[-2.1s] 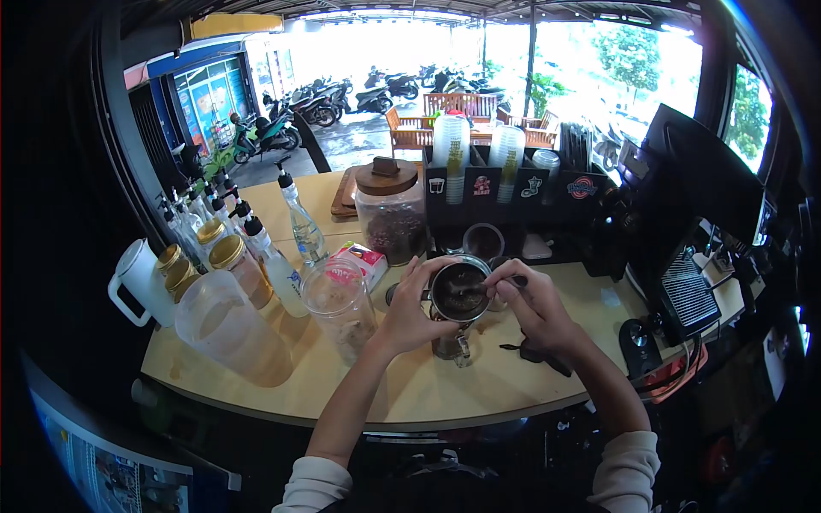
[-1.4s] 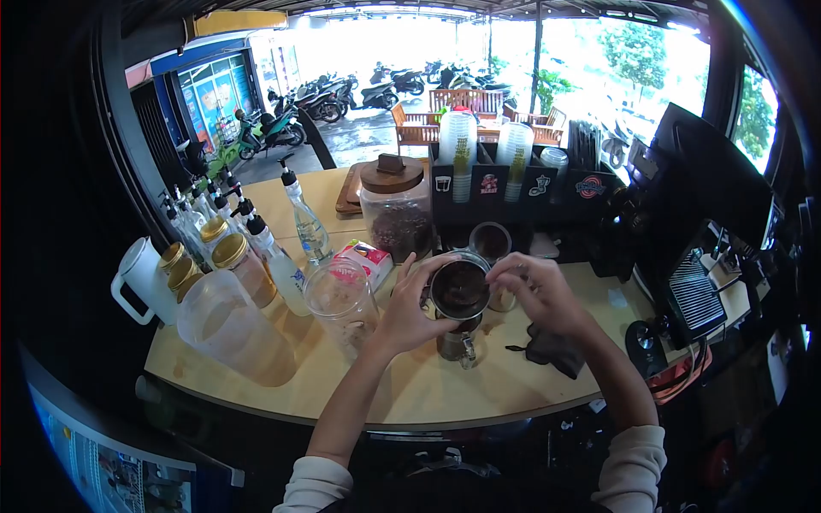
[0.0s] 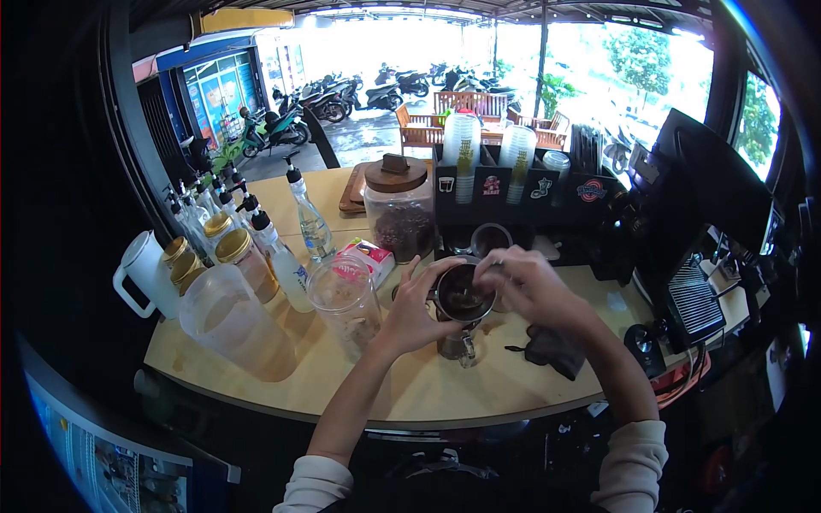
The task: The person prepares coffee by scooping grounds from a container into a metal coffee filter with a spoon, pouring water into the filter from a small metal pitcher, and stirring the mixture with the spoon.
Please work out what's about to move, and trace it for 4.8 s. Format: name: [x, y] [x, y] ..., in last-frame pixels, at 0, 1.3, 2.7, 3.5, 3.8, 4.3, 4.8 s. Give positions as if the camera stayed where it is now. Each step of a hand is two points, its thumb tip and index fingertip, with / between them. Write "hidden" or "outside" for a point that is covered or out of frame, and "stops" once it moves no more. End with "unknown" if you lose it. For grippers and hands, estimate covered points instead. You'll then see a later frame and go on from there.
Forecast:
metal spoon: [485, 274] [478, 301] [486, 289] [490, 283] [489, 283] [467, 285] [444, 288]
left hand: [463, 324]/[459, 261] [475, 314]/[448, 258] [469, 318]/[451, 259] [470, 320]/[449, 268] [472, 326]/[449, 271] [469, 307]/[470, 287] [442, 282]/[441, 269]
right hand: [484, 282]/[481, 278] [491, 317]/[489, 302] [497, 308]/[501, 296] [488, 287]/[485, 279] [483, 288]/[481, 281] [474, 314]/[473, 293] [533, 279]/[536, 273]

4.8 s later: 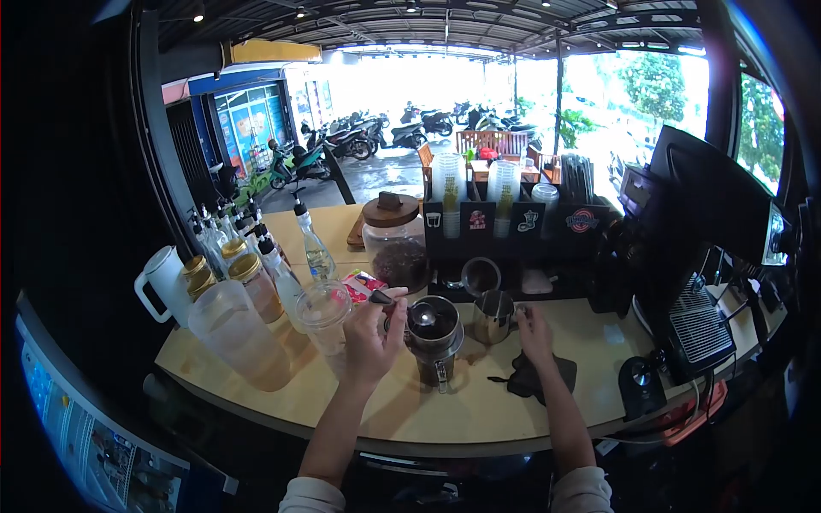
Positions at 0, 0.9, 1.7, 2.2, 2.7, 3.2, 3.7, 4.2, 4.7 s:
metal spoon: [404, 309] [400, 306] [397, 300] [396, 299] [396, 300] [396, 300] [397, 300] [388, 297] [385, 300]
small metal pitcher: [494, 315] [513, 308] [463, 281] [456, 284] [449, 284] [444, 284] [443, 284] [443, 283] [438, 279]
left hand: [402, 304]/[402, 292] [398, 298]/[398, 292] [396, 293]/[396, 285] [397, 293]/[397, 285] [397, 295]/[397, 287] [399, 296]/[398, 288] [400, 296]/[398, 287] [389, 290]/[389, 284] [386, 295]/[385, 287]
right hand: [519, 310]/[523, 305] [542, 295]/[545, 301] [482, 267]/[500, 268] [467, 268]/[485, 265] [458, 269]/[474, 266] [449, 271]/[469, 266] [453, 269]/[467, 261] [454, 270]/[468, 262] [444, 267]/[461, 259]

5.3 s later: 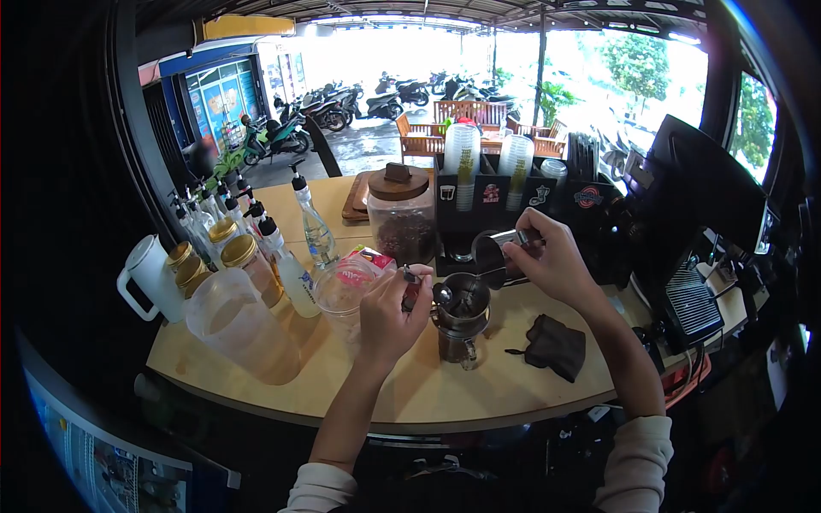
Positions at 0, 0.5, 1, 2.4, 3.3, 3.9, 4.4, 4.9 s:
metal spoon: [427, 285] [438, 288] [436, 281] [481, 302] [494, 290] [489, 291] [473, 288] [504, 266]
small metal pitcher: [498, 258] [504, 261] [494, 260] [511, 299] stops
left hand: [425, 281]/[424, 272] [436, 282]/[436, 275] [440, 285]/[441, 275] [482, 314]/[447, 267] [474, 323]/[454, 266] [463, 319]/[465, 273] [463, 317]/[452, 268] [473, 315]/[442, 256]
right hand: [506, 247]/[525, 239] [512, 252]/[528, 244] [501, 246]/[519, 242] [492, 313]/[482, 296] [501, 297]/[499, 288] [502, 285]/[492, 287] [482, 275]/[477, 276] [548, 229]/[530, 240]

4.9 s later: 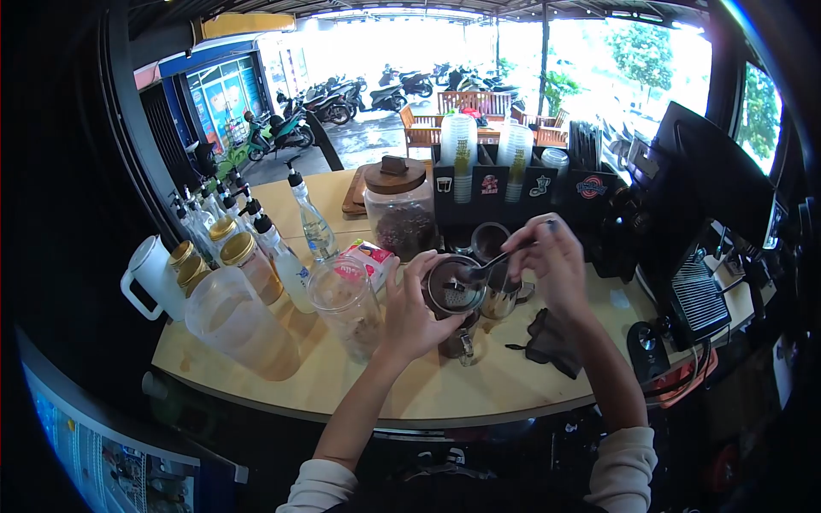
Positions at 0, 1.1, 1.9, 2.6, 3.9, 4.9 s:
metal spoon: [498, 260] [490, 338] [494, 346] stops
clear plastic jar: [345, 308] [345, 308] [345, 308] [367, 316] [371, 322] [363, 321]
left hand: [467, 311]/[433, 251] [464, 312]/[429, 245] [453, 318]/[406, 257] [379, 354]/[343, 307] [373, 362]/[342, 308] [368, 359]/[337, 311]
right hand: [543, 222]/[525, 233] [490, 355]/[491, 348] [505, 310]/[514, 302] [345, 306]/[349, 306] [379, 340]/[362, 331] [378, 336]/[383, 332]

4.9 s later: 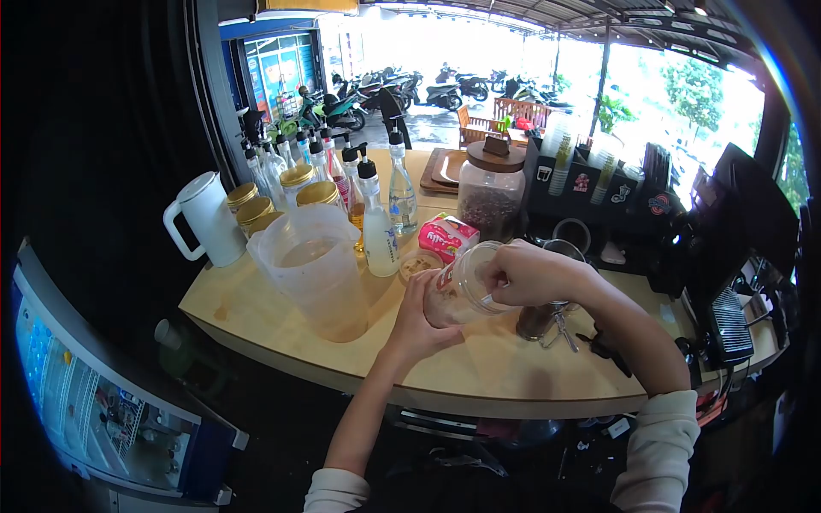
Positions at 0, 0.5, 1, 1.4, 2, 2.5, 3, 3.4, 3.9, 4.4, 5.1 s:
clear plastic jar: [466, 285] [460, 285] [454, 282] [450, 277] [444, 275] [439, 277] [439, 278] [439, 277] [441, 274] [443, 274] [447, 273]
white plastic spoon: hidden [468, 275] [473, 267] [500, 230] [605, 252] [593, 246] [590, 247] [595, 257] [582, 269] [586, 266] [502, 216]
left hand: [461, 327]/[440, 271] [460, 328]/[433, 275] [471, 333]/[433, 272] [473, 317]/[427, 262] [472, 317]/[441, 268] [471, 319]/[442, 275] [469, 319]/[440, 274] [471, 319]/[440, 274] [472, 319]/[441, 272] [474, 316]/[449, 275] [469, 317]/[429, 276]
right hand: [499, 295]/[500, 293] [497, 270]/[501, 264] [501, 269]/[503, 265] [528, 236]/[528, 234] [624, 265]/[620, 249] [614, 264]/[609, 248] [610, 267]/[605, 248] [615, 278]/[611, 259] [602, 297]/[598, 272] [608, 295]/[603, 273] [554, 239]/[549, 223]

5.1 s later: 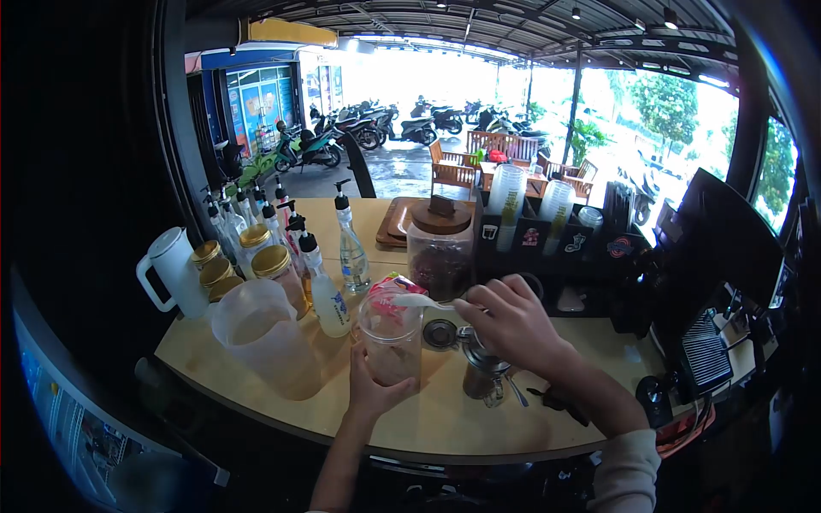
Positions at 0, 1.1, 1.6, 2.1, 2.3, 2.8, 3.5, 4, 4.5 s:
small metal pitcher: [533, 337] [533, 337] [535, 341] [534, 342] [539, 342] [565, 319] [546, 310] [539, 305] [536, 305]
left hand: [412, 380]/[373, 342] [493, 365]/[452, 320] [502, 363]/[478, 313] [514, 367]/[492, 314] [509, 372]/[485, 323] [515, 367]/[494, 309] [503, 373]/[481, 325] stops
right hand: [476, 320]/[468, 306] [551, 341]/[552, 333] [548, 341]/[548, 343] [544, 343]/[544, 349] [551, 342]/[553, 351] [583, 310]/[590, 314] [551, 295]/[567, 295] [539, 290]/[554, 287] [538, 290]/[554, 287]

